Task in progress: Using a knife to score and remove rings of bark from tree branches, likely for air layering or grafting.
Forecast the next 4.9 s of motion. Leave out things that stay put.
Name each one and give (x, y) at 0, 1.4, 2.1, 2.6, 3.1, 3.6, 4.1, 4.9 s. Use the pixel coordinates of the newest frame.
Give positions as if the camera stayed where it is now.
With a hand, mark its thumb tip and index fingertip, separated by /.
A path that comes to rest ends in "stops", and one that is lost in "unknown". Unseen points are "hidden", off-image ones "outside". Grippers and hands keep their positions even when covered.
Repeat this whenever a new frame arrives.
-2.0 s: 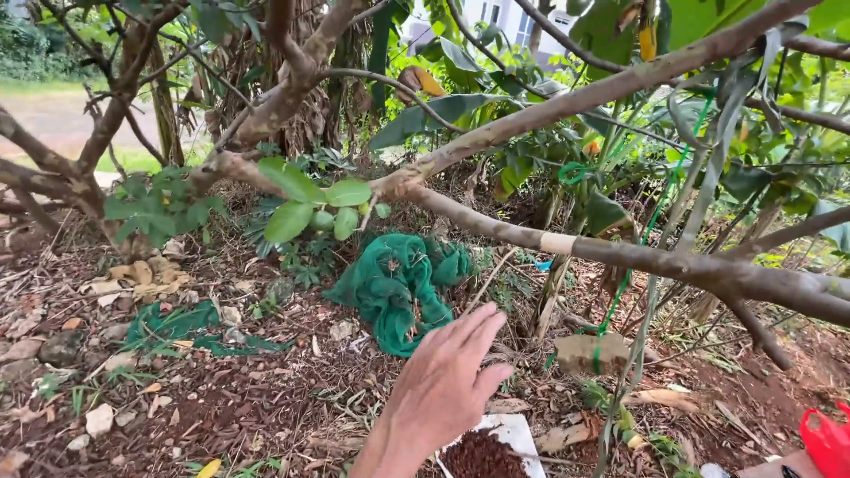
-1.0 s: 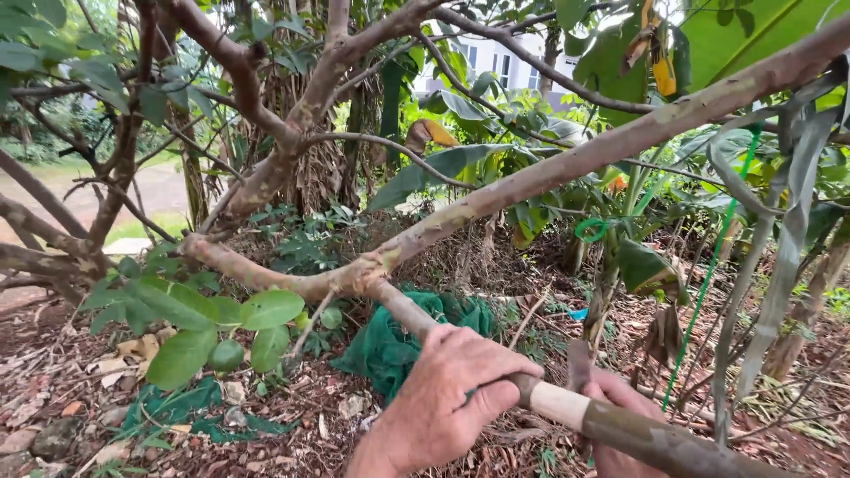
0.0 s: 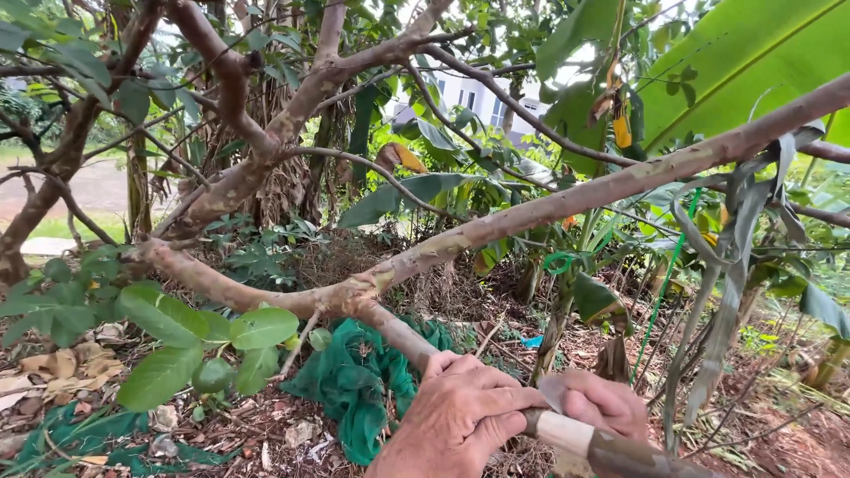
knife with dark handle: (555, 393) outside outside outside outside (597, 447) (535, 418) outside
left hand: (526, 419)/(551, 399) (508, 417)/(524, 380) (509, 408)/(519, 375) (512, 408)/(512, 381) (513, 406)/(520, 365) (518, 420)/(504, 388) (514, 422)/(502, 390) (511, 426)/(501, 391)
right hand: (570, 398)/(556, 389) (583, 455)/(562, 477) (578, 458)/outside outside outside (586, 474)/outside (536, 437)/outside outside

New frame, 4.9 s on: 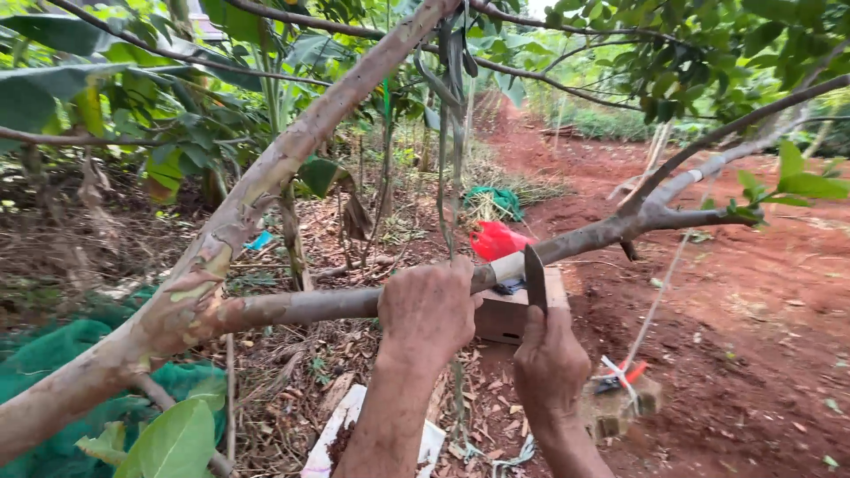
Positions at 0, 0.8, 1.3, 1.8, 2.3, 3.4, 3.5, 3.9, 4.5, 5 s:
knife with dark handle: (537, 289) (506, 299) (501, 305) (470, 260) (488, 267) (490, 259) (481, 258) (477, 262) (507, 304) (491, 313)
left hand: (482, 299)/(458, 283) (490, 298)/(462, 290) (513, 288)/(492, 260) (516, 275)/(496, 268) (514, 278)/(494, 284) (513, 279)/(507, 261) stops
right hand: (531, 315)/(534, 327) (514, 312)/(512, 317) (505, 315)/(495, 331) (488, 268)/(459, 278) (504, 247)/(497, 263) (508, 249)/(503, 273) (499, 254)/(505, 274) (493, 272)/(483, 285) (497, 300)/(503, 326) (494, 312)/(495, 336)

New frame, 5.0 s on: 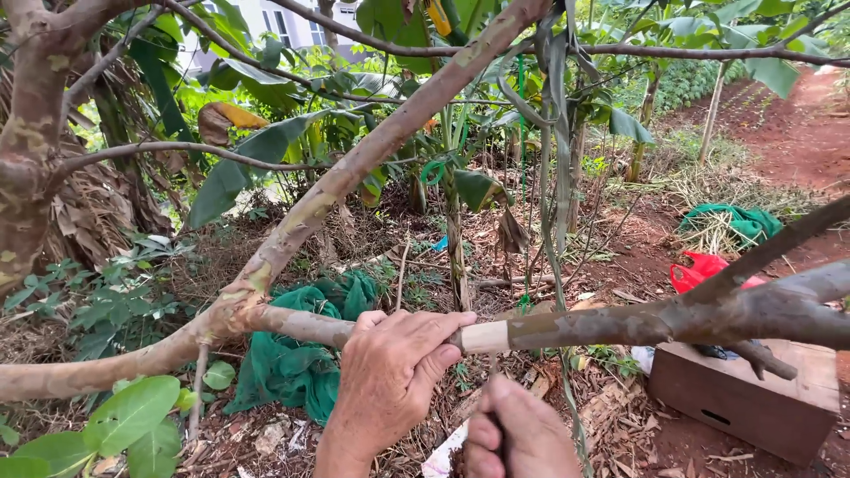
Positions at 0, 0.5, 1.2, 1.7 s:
knife with dark handle: (494, 378) (523, 430) (490, 377) (522, 360)
left hand: (459, 345)/(476, 315) (486, 361)/(470, 319) (478, 355)/(471, 316) (504, 378)/(472, 330)
right hand: (498, 378)/(489, 409) (507, 445)/(502, 444) (497, 402)/(501, 401) (526, 372)/(530, 363)

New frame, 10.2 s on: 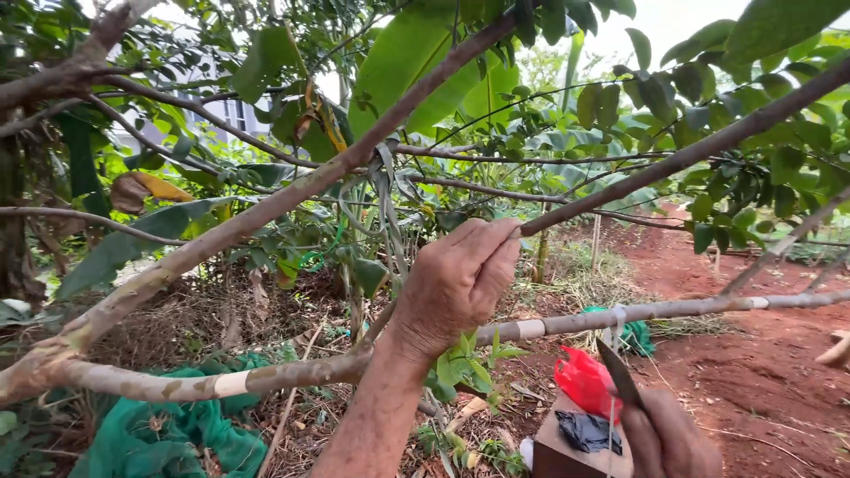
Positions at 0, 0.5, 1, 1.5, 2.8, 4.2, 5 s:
knife with dark handle: (623, 381) (551, 267) (564, 283) (566, 271) (511, 261) (525, 242) (549, 248)
left hand: (514, 248)/(517, 222) (512, 246)/(520, 215) (510, 252)/(517, 221) (502, 255)/(512, 217) (520, 258)/(533, 233) (522, 262)/(515, 247) (531, 266)/(540, 232)
right hand: (631, 403)/(608, 395) (575, 302)/(579, 298) (574, 321)/(591, 351) (571, 307)/(588, 340) (528, 273)/(528, 279) (545, 265)/(550, 301) (563, 269)/(573, 305)

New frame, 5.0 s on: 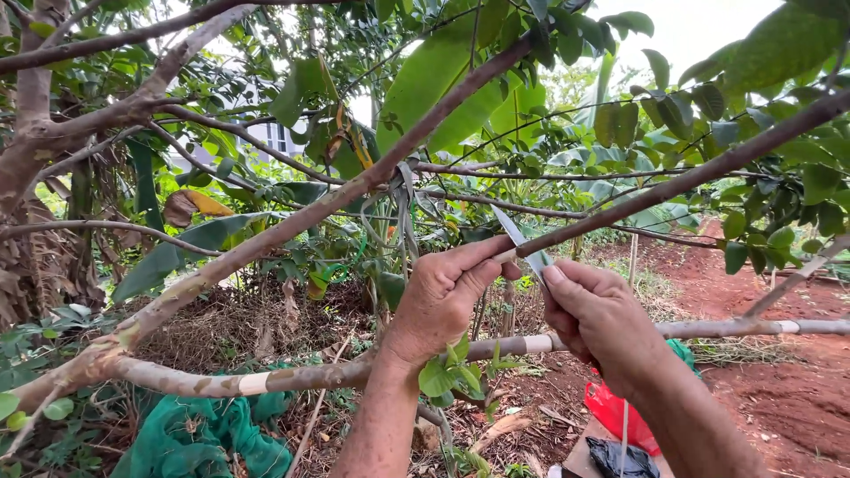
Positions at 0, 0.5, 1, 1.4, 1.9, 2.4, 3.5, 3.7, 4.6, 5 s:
knife with dark handle: (529, 252) (636, 332) (597, 306) (550, 296) (524, 297) (541, 316) (571, 330) (575, 327) (553, 367) (574, 309)
left hand: (502, 266)/(516, 235) (502, 253)/(526, 223) (495, 260)/(490, 295) (494, 263)/(516, 273) (497, 271)/(512, 285) (488, 271)/(503, 284) (472, 269)/(490, 281) (473, 267)/(487, 283) (475, 265)/(510, 249) (470, 268)/(510, 248)
right hand: (543, 273)/(551, 308) (633, 375)/(621, 383) (592, 360)/(623, 406) (544, 338)/(557, 383) (518, 342)/(536, 382) (529, 363)/(542, 390) (559, 371)/(572, 394) (560, 369)/(575, 393) (536, 346)/(542, 397) (553, 354)/(574, 360)

